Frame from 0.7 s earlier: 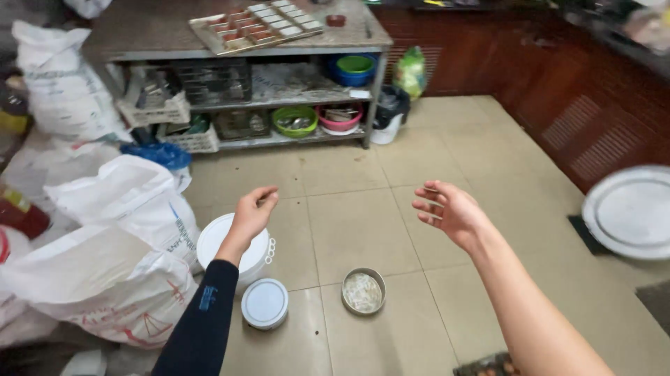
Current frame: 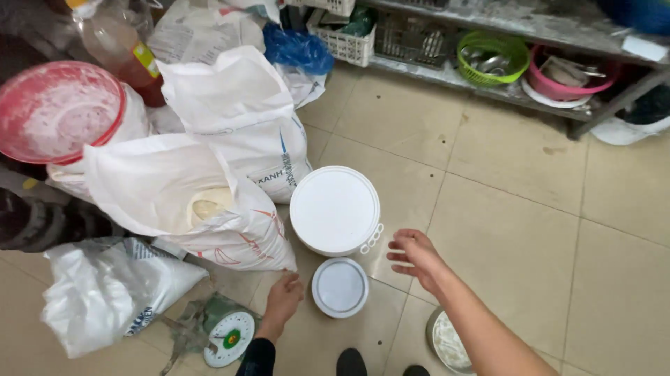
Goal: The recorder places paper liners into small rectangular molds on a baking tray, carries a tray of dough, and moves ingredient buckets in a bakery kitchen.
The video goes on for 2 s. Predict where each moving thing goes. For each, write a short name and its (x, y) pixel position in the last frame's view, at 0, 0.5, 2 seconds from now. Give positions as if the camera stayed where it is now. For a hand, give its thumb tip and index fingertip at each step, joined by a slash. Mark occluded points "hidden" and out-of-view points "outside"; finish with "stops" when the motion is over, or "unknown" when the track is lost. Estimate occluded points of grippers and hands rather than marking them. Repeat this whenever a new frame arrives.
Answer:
large white lidded bucket: (335, 210) (326, 176) (345, 91)
small round tub with pale blue lid: (340, 287) (332, 265) (275, 19)
left hand: (300, 284)/(298, 276) (323, 263)/(315, 267) (279, 14)/(277, 26)
right hand: (398, 236)/(400, 234) (348, 199)/(349, 204) (359, 81)/(361, 90)

